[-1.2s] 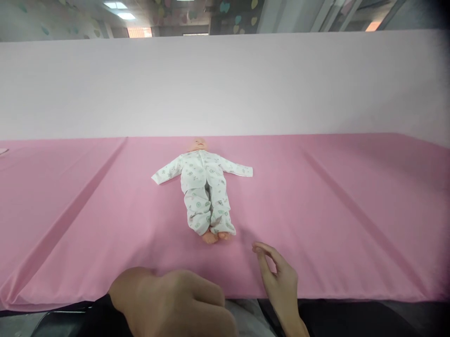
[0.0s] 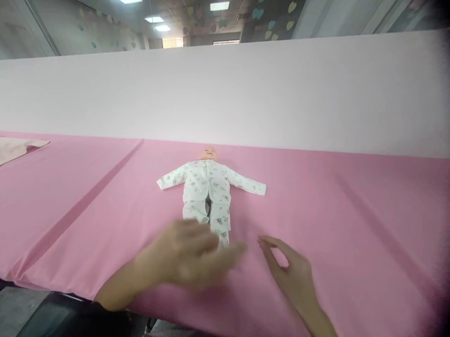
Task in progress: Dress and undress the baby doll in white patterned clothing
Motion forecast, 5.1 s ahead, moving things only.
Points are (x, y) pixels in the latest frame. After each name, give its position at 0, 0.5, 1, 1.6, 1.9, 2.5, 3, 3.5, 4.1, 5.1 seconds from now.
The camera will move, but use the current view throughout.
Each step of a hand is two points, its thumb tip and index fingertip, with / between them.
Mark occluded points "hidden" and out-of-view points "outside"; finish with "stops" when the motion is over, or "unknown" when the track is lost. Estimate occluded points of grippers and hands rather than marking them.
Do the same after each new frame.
left hand: (224, 251)/(241, 246) (204, 158)/(205, 161) (207, 162)/(208, 162) (206, 161)/(207, 162) (206, 161)/(207, 162) (209, 158)/(211, 160) (209, 168)/(210, 165) (208, 168)/(209, 160) (211, 165)/(214, 159) (207, 180)/(211, 174)
right hand: (261, 244)/(258, 240) (213, 157)/(210, 155) (211, 163)/(209, 162) (212, 162)/(211, 162) (213, 163)/(213, 160) (213, 160)/(214, 158) (216, 169)/(215, 171) (214, 171)/(214, 173) (216, 168)/(214, 169) (213, 184)/(213, 183)

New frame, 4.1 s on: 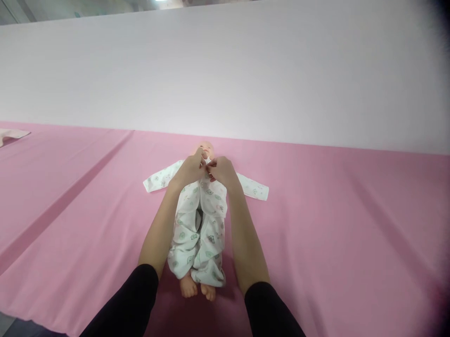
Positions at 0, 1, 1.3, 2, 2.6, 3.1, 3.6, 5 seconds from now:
baby doll: (200, 198) (200, 198) (200, 198) (200, 198) (200, 198) (200, 198) (198, 197) (194, 240)
white patterned baby pants: (197, 243) (197, 243) (197, 243) (197, 243) (197, 243) (197, 234) (194, 246) (197, 289)
left hand: (203, 167)/(207, 160) (198, 187)/(203, 178) (199, 184)/(203, 177) (198, 177)/(201, 172) (162, 163)/(165, 152) (198, 186)/(199, 170) (191, 198)/(182, 190) (192, 283)/(182, 238)
right hand: (210, 170)/(206, 172) (205, 191)/(205, 190) (206, 190)/(209, 190) (205, 184)/(212, 187) (236, 167)/(236, 173) (202, 190)/(205, 174) (204, 198)/(213, 193) (206, 267)/(223, 237)

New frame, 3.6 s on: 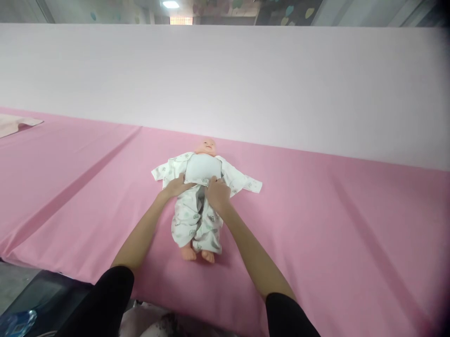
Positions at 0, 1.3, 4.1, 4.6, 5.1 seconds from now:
white patterned baby pants: (198, 218) (201, 250) hidden hidden hidden
left hand: (195, 184)/(186, 178) (195, 246)/(188, 212) outside outside outside
right hand: (206, 186)/(214, 182) (207, 236)/(221, 215) unknown

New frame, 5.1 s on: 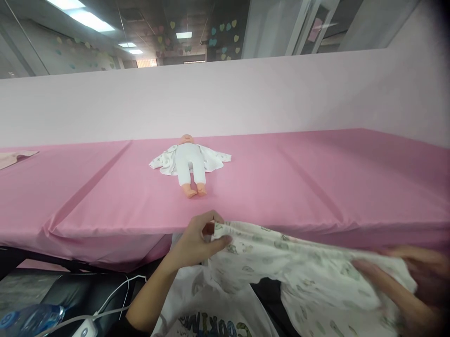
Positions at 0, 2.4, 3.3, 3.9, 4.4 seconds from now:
white patterned baby pants: (309, 273) (326, 237) hidden hidden hidden
left hand: (231, 234)/(220, 231) (231, 222)/(239, 228) (174, 154)/(169, 152) (165, 159)/(162, 156) (163, 162)/(152, 158)
right hand: (351, 252)/(367, 249) (238, 282)/(229, 275) (217, 187)/(210, 191) (169, 157)/(166, 159) (167, 160)/(167, 156)

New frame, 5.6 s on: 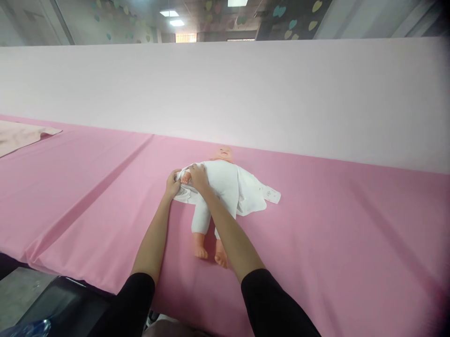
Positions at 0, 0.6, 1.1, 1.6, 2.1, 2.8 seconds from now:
white patterned baby shirt: (226, 188) (227, 189) (242, 193) (244, 191) (244, 190) (246, 194)
left hand: (180, 181)/(182, 171) (185, 177)/(182, 174) (178, 169)/(170, 161) (245, 189)/(245, 192) (241, 179)/(239, 181) (251, 183)/(256, 180)

